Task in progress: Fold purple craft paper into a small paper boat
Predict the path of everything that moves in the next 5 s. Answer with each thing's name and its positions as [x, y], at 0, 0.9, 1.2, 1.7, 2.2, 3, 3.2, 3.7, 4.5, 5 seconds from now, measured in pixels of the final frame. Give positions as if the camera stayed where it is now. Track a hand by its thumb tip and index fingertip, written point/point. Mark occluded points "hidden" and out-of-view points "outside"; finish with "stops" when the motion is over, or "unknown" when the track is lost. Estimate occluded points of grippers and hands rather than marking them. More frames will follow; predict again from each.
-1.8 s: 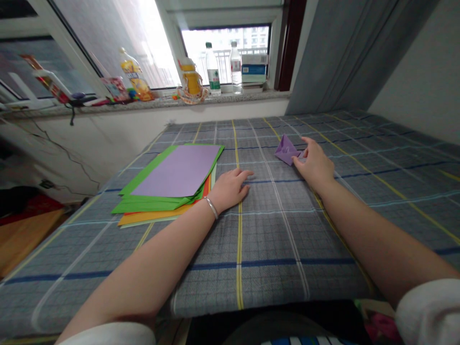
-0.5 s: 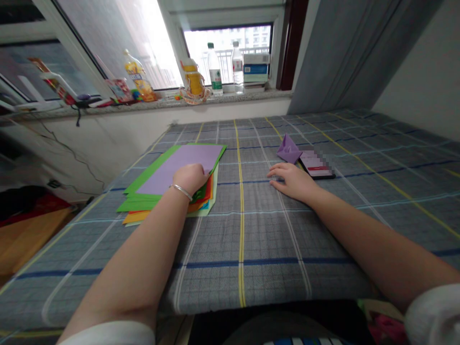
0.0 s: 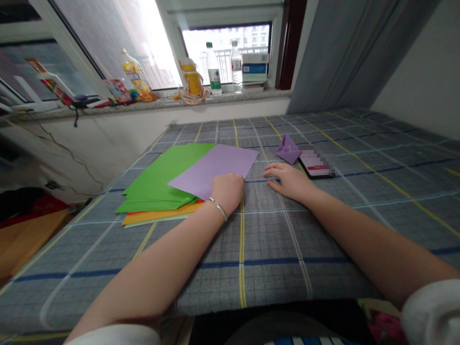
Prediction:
purple craft paper sheet: [216, 169] [230, 176] [238, 177] [252, 177] [253, 190] [251, 201] [251, 196] [253, 190] [261, 189] [262, 191]
left hand: [235, 181]/[236, 185] [218, 175]/[207, 169] [221, 173]/[214, 173] [232, 177]/[229, 176] [231, 180]/[226, 167] [233, 181]/[233, 172] [232, 174]/[232, 172] [236, 182]/[236, 172] [241, 184]/[238, 169] [241, 184]/[241, 173]
right hand: [269, 182]/[264, 178] [266, 189]/[258, 183] [268, 190]/[259, 182] [277, 192]/[265, 190] [287, 202]/[279, 203] [272, 197]/[279, 201] [270, 190]/[273, 189] [274, 179]/[276, 180] [281, 177]/[285, 172] [278, 178]/[283, 159]

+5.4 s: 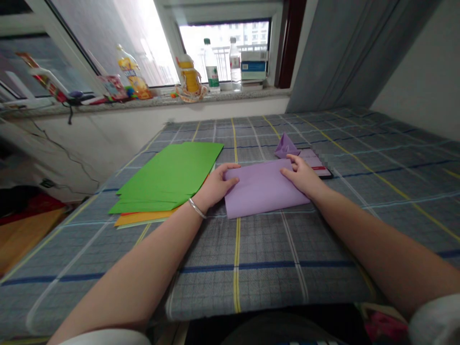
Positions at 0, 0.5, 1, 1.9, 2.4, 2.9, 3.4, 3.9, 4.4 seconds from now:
left hand: [238, 181]/[239, 170] [232, 170]/[228, 164] [232, 166]/[231, 169] [231, 165]/[228, 159] [230, 167]/[228, 160] [233, 167]/[227, 160] [233, 171]/[231, 166] [234, 178]/[235, 175] [234, 179]/[239, 176]
right hand: [281, 169]/[284, 156] [284, 159]/[284, 158] [288, 155]/[293, 159] [290, 156]/[292, 152] [288, 158]/[290, 153] [287, 159]/[290, 155] [284, 163]/[287, 161] [281, 172]/[280, 170] [281, 173]/[278, 171]

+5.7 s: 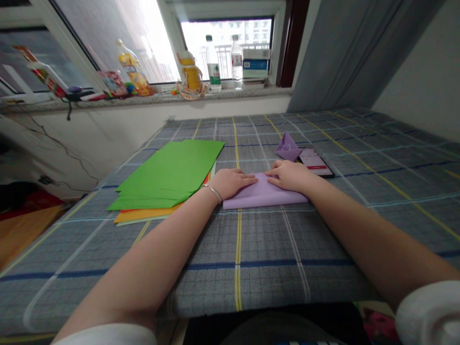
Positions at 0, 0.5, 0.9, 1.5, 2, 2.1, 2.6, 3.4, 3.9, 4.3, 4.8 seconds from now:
left hand: [245, 184]/[257, 180] [258, 182]/[259, 181] [261, 185]/[261, 178] [260, 190]/[264, 175] [264, 202]/[266, 178] [264, 207]/[267, 178] [263, 215]/[269, 180] [248, 217]/[254, 183] [231, 221]/[239, 182] [226, 222]/[236, 181] [230, 222]/[235, 181]
right hand: [268, 179]/[265, 176] [262, 181]/[269, 180] [262, 189]/[267, 179] [261, 194]/[263, 175] [263, 204]/[264, 177] [263, 207]/[263, 176] [265, 211]/[263, 177] [283, 212]/[275, 179] [297, 211]/[287, 181] stops

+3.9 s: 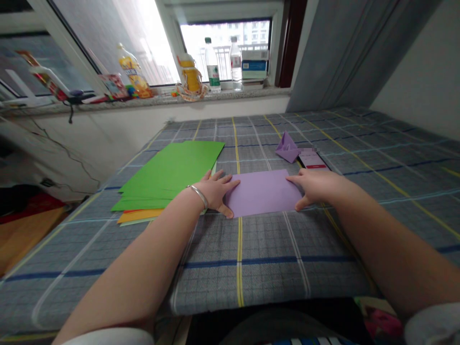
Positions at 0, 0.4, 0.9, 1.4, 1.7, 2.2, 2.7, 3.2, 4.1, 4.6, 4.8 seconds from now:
purple craft paper sheet: [264, 192] [263, 192] [264, 192] [266, 188] [265, 186] [263, 181] [260, 175] stops
left hand: [231, 220]/[239, 181] [227, 222]/[236, 181] [231, 221]/[235, 180] [268, 219]/[270, 198] [265, 206]/[263, 203] [262, 197]/[261, 194] [252, 187]/[250, 186] [248, 187]/[249, 186] [255, 190]/[253, 191] [247, 186]/[244, 189] [245, 189]/[245, 190]
right hand: [297, 209]/[287, 180] [303, 209]/[289, 181] [300, 209]/[288, 180] [278, 214]/[268, 186] [276, 208]/[271, 202] [269, 193]/[270, 196] [281, 185]/[281, 186] [288, 177]/[288, 176] [271, 189]/[270, 190] [282, 186]/[282, 186] [284, 187]/[283, 187]

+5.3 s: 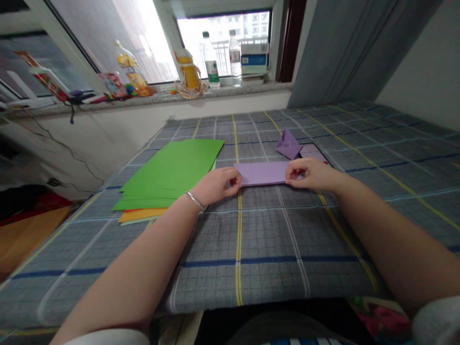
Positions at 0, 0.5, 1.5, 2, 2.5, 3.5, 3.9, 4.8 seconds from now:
purple craft paper sheet: [261, 173] [260, 175] [264, 176] [259, 175] [264, 179] [269, 175] [268, 179] [267, 183]
left hand: [237, 186]/[236, 188] [229, 183]/[230, 185] [239, 185]/[227, 181] [239, 179]/[235, 179] [254, 174]/[251, 170] [249, 172]/[253, 166] [250, 173]/[254, 164] [249, 169]/[250, 182]
right hand: [288, 183]/[288, 182] [286, 188]/[284, 190] [299, 180]/[290, 181] [286, 175]/[284, 173] [274, 174]/[276, 177] [282, 165]/[282, 163] [277, 167]/[280, 167] [273, 169]/[273, 169]

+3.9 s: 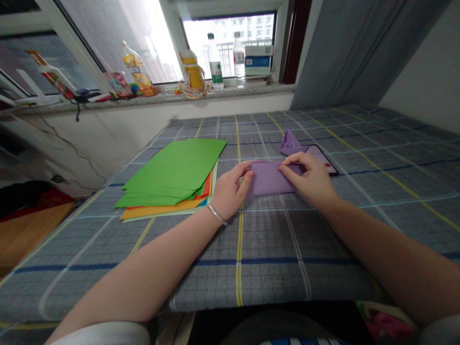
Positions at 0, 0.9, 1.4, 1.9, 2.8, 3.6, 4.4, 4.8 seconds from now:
purple craft paper sheet: [270, 179] [270, 184] [268, 181] [268, 178] [267, 181] [265, 181] [266, 188] [265, 188]
left hand: [252, 173]/[257, 164] [252, 169]/[253, 182] [247, 165]/[247, 178] [246, 163]/[247, 173] [243, 166]/[246, 162] [239, 167]/[242, 163] [242, 176]/[245, 176] [240, 178]/[243, 180]
right hand: [280, 167]/[283, 168] [275, 169]/[276, 170] [278, 168]/[280, 162] [277, 165]/[283, 162] [278, 166]/[281, 163] [275, 171]/[278, 163] [279, 176]/[276, 173] [278, 176]/[275, 175]

